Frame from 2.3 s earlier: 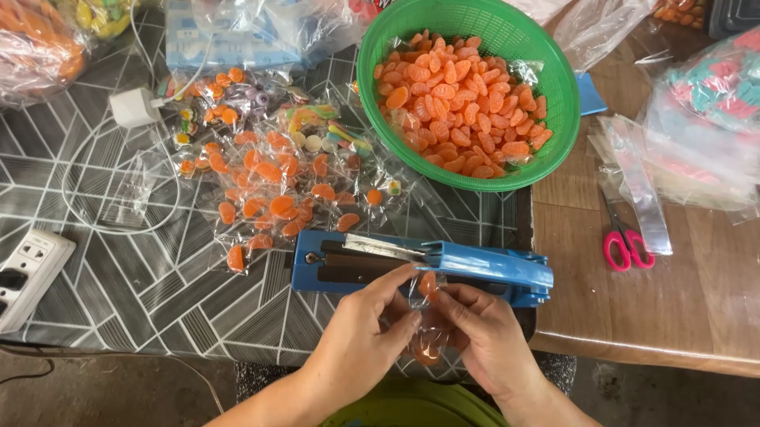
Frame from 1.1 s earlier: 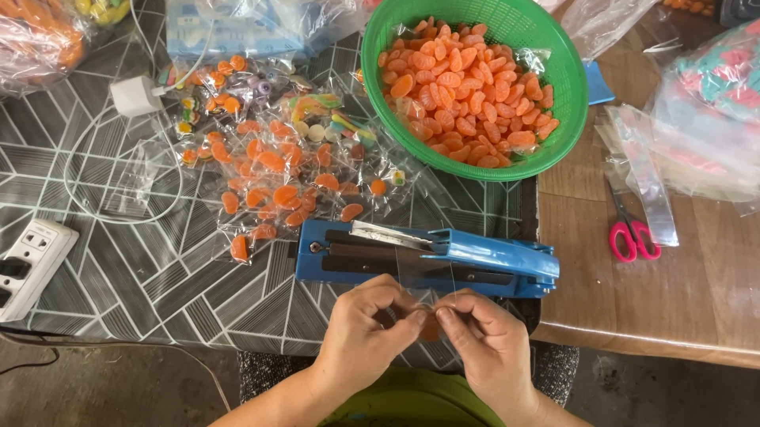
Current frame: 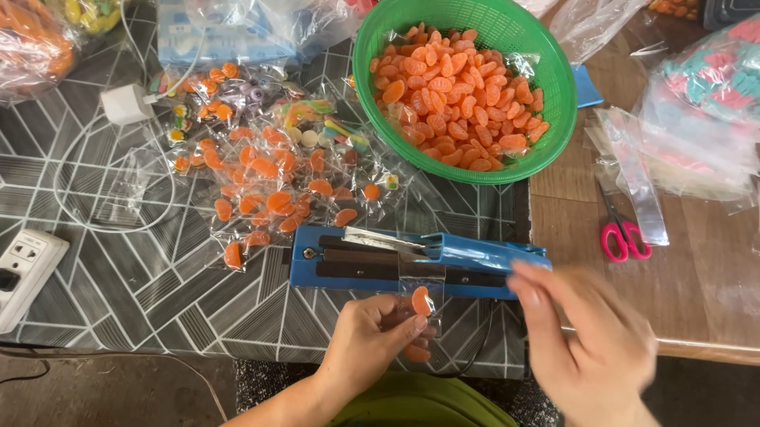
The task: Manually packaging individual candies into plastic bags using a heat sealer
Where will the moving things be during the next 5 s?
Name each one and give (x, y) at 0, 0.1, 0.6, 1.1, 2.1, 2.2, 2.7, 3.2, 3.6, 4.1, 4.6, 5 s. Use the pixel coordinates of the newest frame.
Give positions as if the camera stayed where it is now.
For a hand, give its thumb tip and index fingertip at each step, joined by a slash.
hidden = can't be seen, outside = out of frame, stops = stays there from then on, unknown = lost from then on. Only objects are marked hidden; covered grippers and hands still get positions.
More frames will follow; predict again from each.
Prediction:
left hand: (423, 320)/(428, 319) (427, 317)/(431, 318) (430, 313)/(435, 320) (429, 311)/(432, 316) (428, 306)/(432, 309) (428, 306)/(431, 312) (427, 304)/(431, 314) (429, 305)/(432, 315) (428, 300)/(432, 320) (431, 306)/(432, 316) stops
right hand: (523, 283)/(520, 271) (486, 221)/(473, 198) (409, 218)/(397, 197) (401, 217)/(395, 194) (401, 219)/(396, 184) (401, 218)/(396, 187) (492, 280)/(491, 271) (422, 187)/(401, 170) (375, 205)/(366, 189) (370, 206)/(367, 189) stops

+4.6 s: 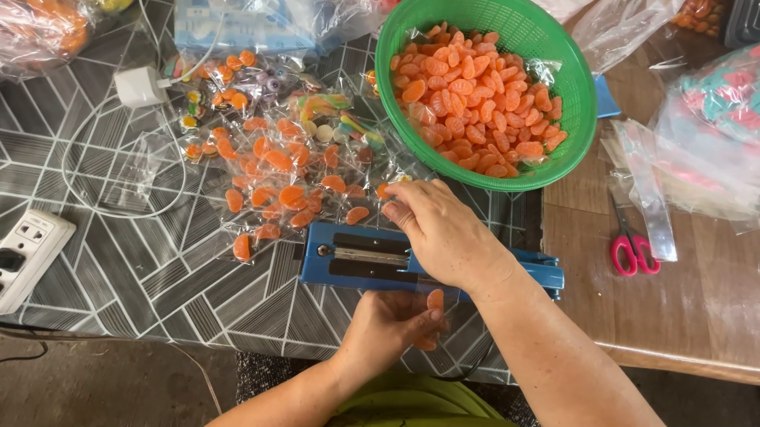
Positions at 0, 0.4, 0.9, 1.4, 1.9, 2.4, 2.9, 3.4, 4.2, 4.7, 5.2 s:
left hand: (443, 310)/(442, 323) (444, 311)/(443, 321) (444, 316)/(443, 328) (442, 310)/(443, 318) (443, 311)/(443, 322) (442, 310)/(443, 320) (442, 314)/(442, 320) (430, 332)/(426, 277) (417, 248)/(431, 253) (435, 293)/(434, 293) (419, 317)/(413, 274)
right hand: (389, 207)/(385, 191) (389, 206)/(385, 193) (396, 205)/(392, 187) (503, 332)/(500, 315) (471, 308)/(455, 269) (484, 303)/(469, 268) (450, 309)/(432, 274) (453, 319)/(428, 311) (454, 292)/(433, 305) (451, 310)/(432, 307) (445, 345)/(430, 321)

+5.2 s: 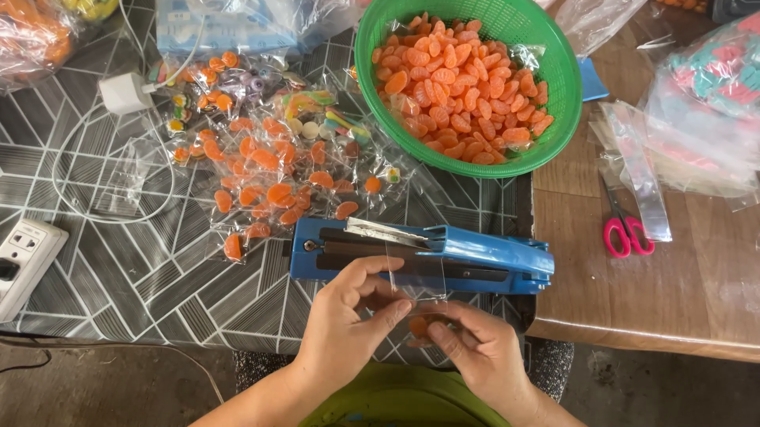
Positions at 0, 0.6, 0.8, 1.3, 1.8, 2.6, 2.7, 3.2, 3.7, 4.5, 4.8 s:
clear plastic sleeve with candies: (419, 300) (421, 305) (435, 303) (366, 294) (332, 302) (379, 320) (382, 316) (407, 306) (416, 315) (418, 318) (418, 333)
orange jelly candy: hidden hidden hidden hidden hidden hidden hidden (510, 107) (441, 312) (429, 311) (428, 330)
left hand: (406, 304)/(400, 262) (406, 322)/(389, 270) (380, 312)/(375, 272) (364, 323)/(368, 329) (332, 323)/(340, 331) (412, 318)/(411, 316) (418, 313)/(414, 313) (423, 312)/(418, 295) (437, 325)/(430, 302) (430, 331)/(427, 302) (435, 369)/(434, 323)
right hand: (433, 331)/(419, 309) (440, 325)/(442, 313) (453, 311)/(448, 306) (449, 312)/(453, 268) (406, 316)/(444, 251) (536, 179)/(536, 167) (519, 126)/(517, 120) (530, 105)/(520, 96) (477, 303)/(449, 311) (463, 338)/(461, 289) (438, 324)/(433, 314)

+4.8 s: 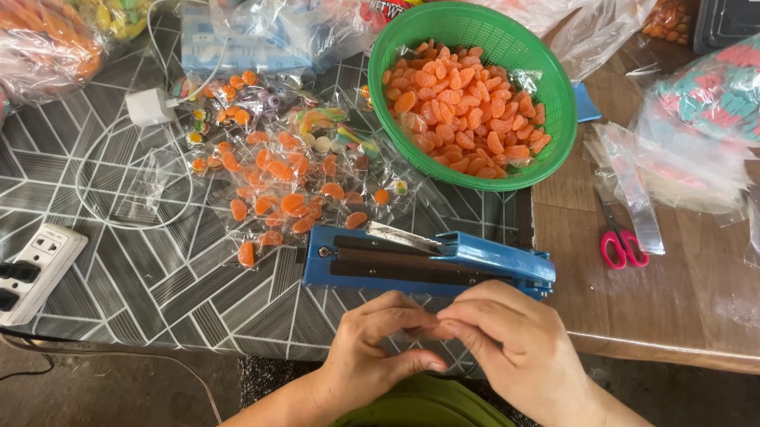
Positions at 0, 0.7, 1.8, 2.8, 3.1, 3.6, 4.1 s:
clear plastic sleeve with candies: (427, 334) (417, 318) (417, 310) (422, 315) stops
orange jelly candy: (437, 331) (417, 305) (417, 291) (425, 290) stops
left hand: (444, 368)/(442, 325) (426, 315)/(426, 315) (418, 306)/(419, 323) (429, 305)/(430, 316) (433, 312)/(435, 308) (435, 319)/(434, 307) (433, 318)/(434, 310)
right hand: (447, 325)/(442, 316) (443, 324)/(451, 311) (460, 408)/(456, 335) (401, 220)/(394, 213) stops

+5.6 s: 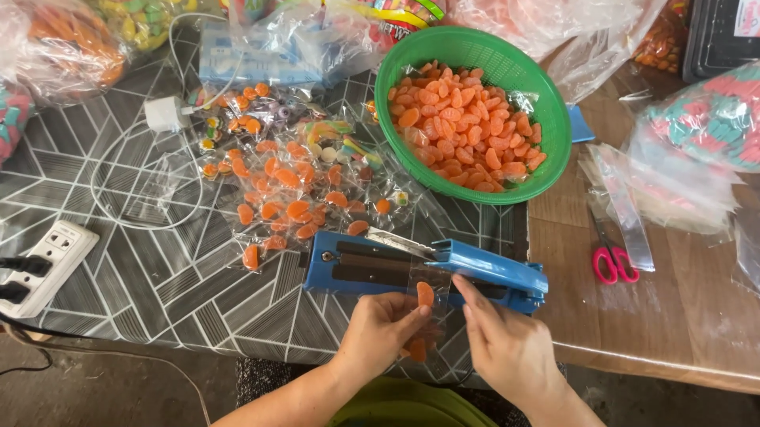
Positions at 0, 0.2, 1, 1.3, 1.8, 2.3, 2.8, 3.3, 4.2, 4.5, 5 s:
clear plastic sleeve with candies: (424, 314) (423, 314) (422, 314) (415, 319) (427, 319) (430, 315) (433, 309) (428, 312) (433, 305) (429, 327) (440, 339)
orange jelly candy: (425, 294) (424, 293) (425, 294) (425, 289) (427, 296) (431, 290) (437, 283) (432, 289) (426, 316) (423, 327) (434, 340)
left hand: (431, 306)/(433, 323) (431, 304)/(432, 319) (432, 305)/(432, 320) (425, 307)/(419, 331) (432, 308)/(434, 305) (436, 302)/(436, 302) (441, 300)/(444, 294) (437, 301)/(425, 266) (430, 277)/(424, 290) (424, 313)/(433, 303) (433, 326)/(436, 327)
right hand: (467, 312)/(459, 278) (462, 312)/(443, 268) (461, 308)/(442, 268) (434, 306)/(405, 266) (467, 317)/(459, 296) (462, 317)/(461, 292) (481, 322)/(477, 303) (506, 345)/(489, 304) (445, 293)/(427, 303) (440, 330)/(431, 305) (460, 335)/(476, 330)

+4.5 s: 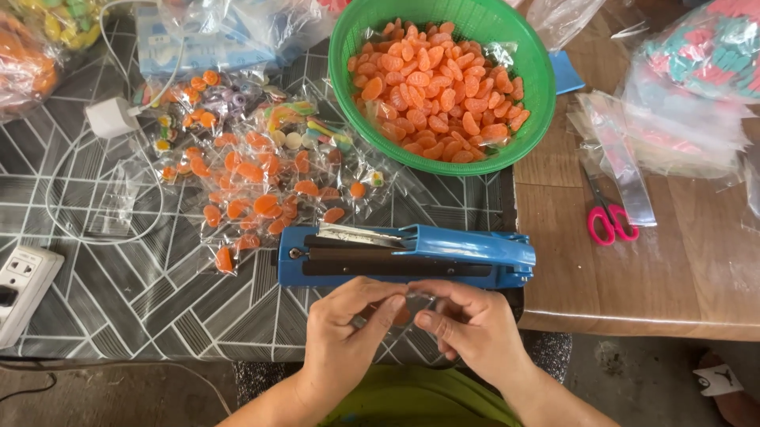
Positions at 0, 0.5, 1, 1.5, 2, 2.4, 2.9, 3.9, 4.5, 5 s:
clear plastic sleeve with candies: (406, 316) (415, 328) (427, 342) (404, 316) (377, 316) (405, 332) (405, 330) (388, 353) (368, 334) (348, 317)
orange jelly candy: (400, 316) (409, 331) (429, 348) (398, 325) (384, 298) (408, 319) (409, 316) (395, 334) hidden hidden
pink-handled scissors: (606, 212) (606, 212) (606, 212) (600, 229) (594, 330) (469, 387) (469, 384) (428, 383) (394, 367) (400, 316)
left hand: (397, 302)/(407, 290) (405, 317)/(408, 317) (434, 373)/(403, 299) (391, 346)/(406, 303) (376, 337)/(390, 273) (392, 356)/(422, 286) (396, 355)/(423, 287) (388, 374)/(412, 306) (230, 213)/(186, 94) (352, 340)/(318, 252)
right hand: (419, 316)/(410, 290) (438, 321)/(454, 315) (447, 347)/(453, 338) (607, 248)/(607, 235) (593, 355)/(588, 311) (466, 398)/(446, 379) (462, 405)/(449, 380) (414, 410)/(402, 375) (391, 420)/(373, 357) (373, 333)/(396, 282)

